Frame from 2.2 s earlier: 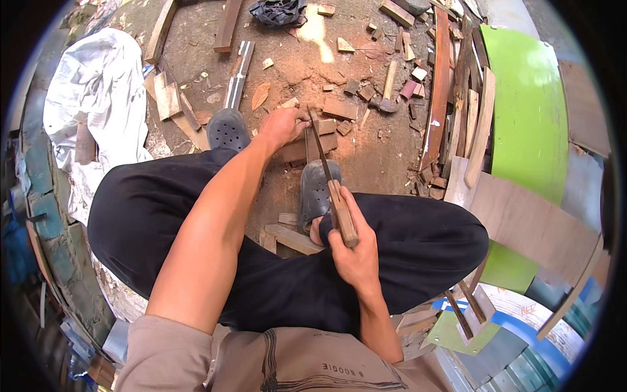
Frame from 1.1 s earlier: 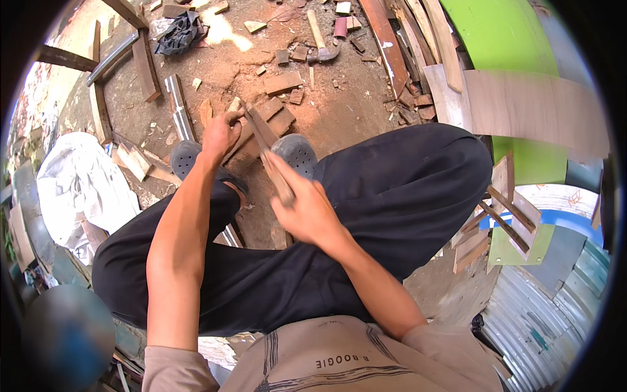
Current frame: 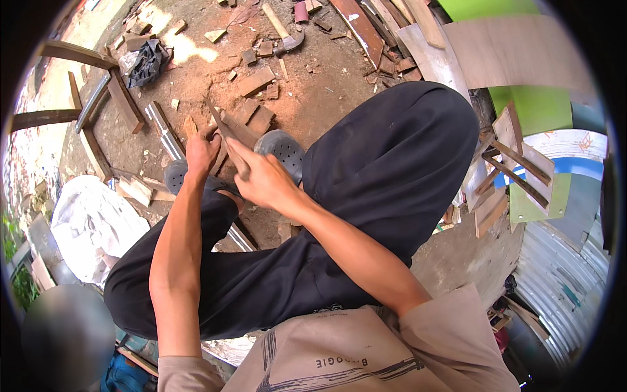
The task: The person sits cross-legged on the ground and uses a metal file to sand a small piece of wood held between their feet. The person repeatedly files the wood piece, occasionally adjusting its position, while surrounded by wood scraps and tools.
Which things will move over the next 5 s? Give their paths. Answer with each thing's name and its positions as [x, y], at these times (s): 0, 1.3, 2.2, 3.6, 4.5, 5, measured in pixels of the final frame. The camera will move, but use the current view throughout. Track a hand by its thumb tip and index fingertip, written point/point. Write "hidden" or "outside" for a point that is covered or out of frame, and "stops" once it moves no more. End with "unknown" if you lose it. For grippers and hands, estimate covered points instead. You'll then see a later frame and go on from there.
hand saw with wooden handle: [222, 130] [226, 126] [255, 167] [233, 117] [240, 123] [234, 124]
left hand: [218, 137]/[217, 128] [222, 129]/[221, 121] [220, 127]/[219, 120] [238, 129]/[237, 114] [230, 120]/[231, 109] [229, 121]/[230, 108]
right hand: [241, 178]/[235, 140] [252, 168]/[243, 133] [288, 215]/[272, 174] [252, 133]/[252, 117] [265, 147]/[263, 127] [255, 144]/[253, 126]

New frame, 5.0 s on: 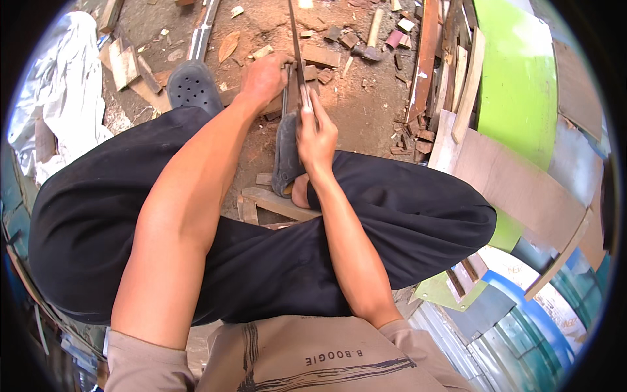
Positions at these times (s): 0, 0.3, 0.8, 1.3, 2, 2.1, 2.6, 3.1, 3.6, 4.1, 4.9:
hand saw with wooden handle: [301, 78] [307, 149] [308, 150] [310, 148] [342, 153] [364, 174] [403, 192] [349, 162] [348, 153] [342, 154] [339, 154]
left hand: [281, 70]/[289, 60] [275, 70]/[284, 63] [277, 69]/[284, 62] [283, 66]/[286, 62] [285, 68]/[286, 56] [291, 69]/[284, 49] [296, 83]/[288, 54] [284, 64]/[277, 53] [280, 71]/[274, 60] [277, 66]/[272, 58] [281, 71]/[277, 61]
right hand: [307, 112]/[313, 94] [312, 184]/[315, 163] [313, 190]/[314, 169] [316, 180]/[318, 158] [358, 204]/[356, 178] [373, 234]/[375, 206] [398, 256]/[408, 225] [360, 217]/[364, 186] [347, 205]/[352, 176] [343, 204]/[349, 175] [342, 201]/[347, 174]

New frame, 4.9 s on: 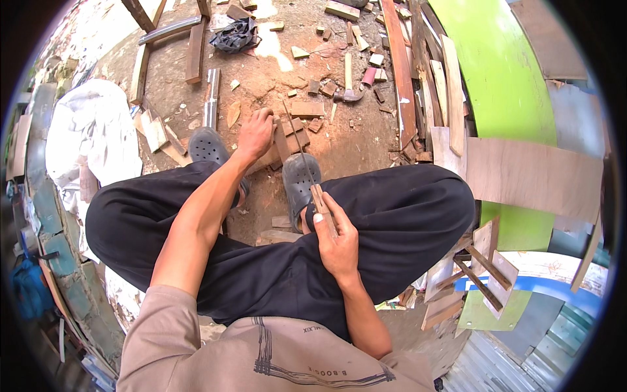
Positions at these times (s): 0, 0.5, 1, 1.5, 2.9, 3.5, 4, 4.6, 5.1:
hand saw with wooden handle: [312, 178] [310, 178] [302, 188] [296, 192] [281, 136] [279, 133] [281, 143] [296, 190] [298, 188]
left hand: [275, 127]/[271, 119] [244, 126]/[239, 128] [275, 127]/[271, 118] [270, 123]/[269, 120] [266, 126]/[269, 121] [267, 128]/[270, 123] [266, 128]/[269, 122] [259, 130]/[262, 124] [263, 133]/[266, 126]
right hand: [318, 215]/[324, 195] [318, 215]/[326, 195] [312, 229]/[315, 206] [300, 248]/[311, 211] [284, 166]/[292, 142] [281, 164]/[288, 140] [283, 176]/[291, 148] [304, 242]/[307, 207] [308, 237]/[314, 200]

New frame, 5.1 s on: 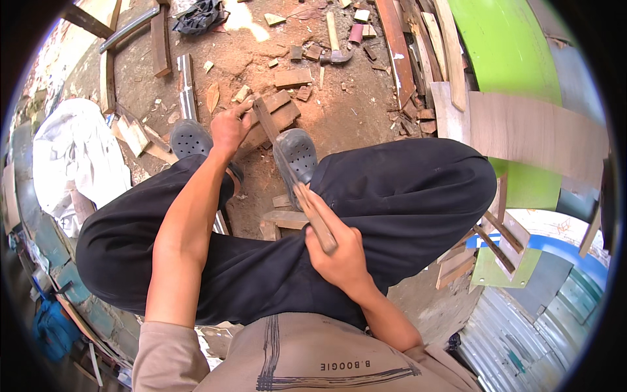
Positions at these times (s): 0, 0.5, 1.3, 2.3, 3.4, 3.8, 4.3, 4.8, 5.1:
hand saw with wooden handle: [293, 177] [294, 185] [270, 129] [272, 140] [295, 184] [296, 195] [309, 199] [335, 197] [312, 198]
left hand: [247, 113]/[249, 104] [251, 115]/[254, 104] [252, 114]/[255, 103] [252, 109]/[256, 101] [250, 110]/[255, 102] [250, 111]/[254, 103] [247, 111]/[249, 101] [243, 87]/[237, 88] [248, 98]/[243, 94]
right hand: [312, 229]/[313, 188] [319, 240]/[313, 200] [283, 169]/[283, 133] [290, 186]/[290, 146] [320, 239]/[317, 198] [319, 250]/[316, 208] [337, 258]/[334, 215] [356, 257]/[361, 216] [335, 251]/[336, 213]

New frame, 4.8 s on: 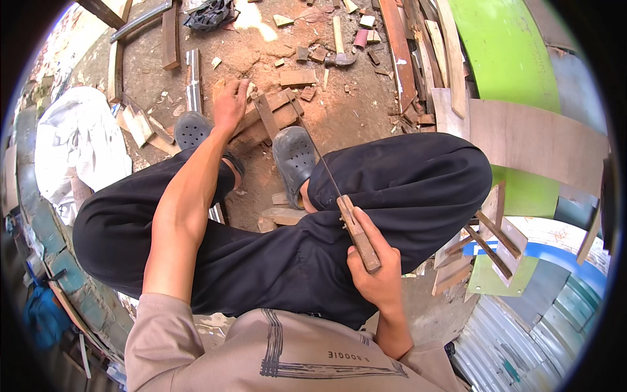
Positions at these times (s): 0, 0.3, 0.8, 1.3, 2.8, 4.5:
hand saw with wooden handle: [336, 188] [313, 189] [304, 189] [311, 189] [277, 131] [289, 144]
left hand: [249, 83]/[243, 85] [254, 94]/[249, 90] [241, 93]/[243, 90] [261, 90]/[263, 92] [261, 95]/[258, 97] [283, 117]/[261, 95]
right hand: [355, 249]/[360, 207] [334, 243]/[336, 204] [328, 242]/[327, 204] [334, 243]/[334, 206] [294, 162]/[296, 136] [301, 160]/[302, 151]

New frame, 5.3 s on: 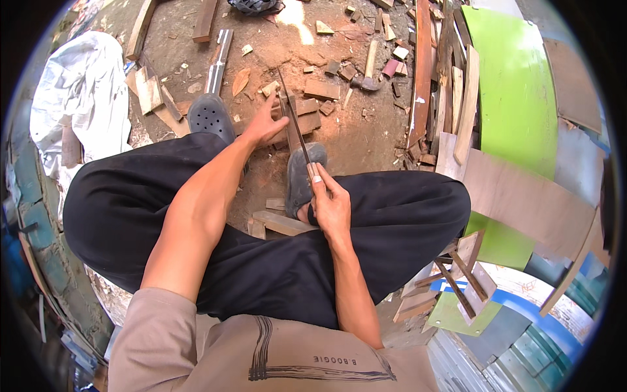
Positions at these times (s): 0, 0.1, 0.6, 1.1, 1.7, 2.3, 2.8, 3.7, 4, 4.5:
hand saw with wooden handle: [306, 155] [305, 158] [302, 153] [299, 135] [292, 111] [294, 131] [293, 122] [298, 128] [307, 166] [307, 170]
left hand: [292, 120]/[277, 96] [284, 105]/[275, 87] [278, 99]/[276, 93] [274, 97]/[274, 92] [272, 100]/[272, 92] [277, 96]/[272, 94] [274, 97]/[270, 96] [277, 94]/[273, 94] [277, 95]/[273, 95] [283, 95]/[279, 93]
right hand: [315, 177]/[316, 167] [312, 179]/[316, 167] [308, 175]/[310, 163] [305, 164]/[307, 153] [297, 140]/[298, 130] [300, 158]/[303, 149] [298, 148]/[299, 139] [303, 150]/[305, 142] [313, 177]/[312, 167] [314, 187]/[316, 176]

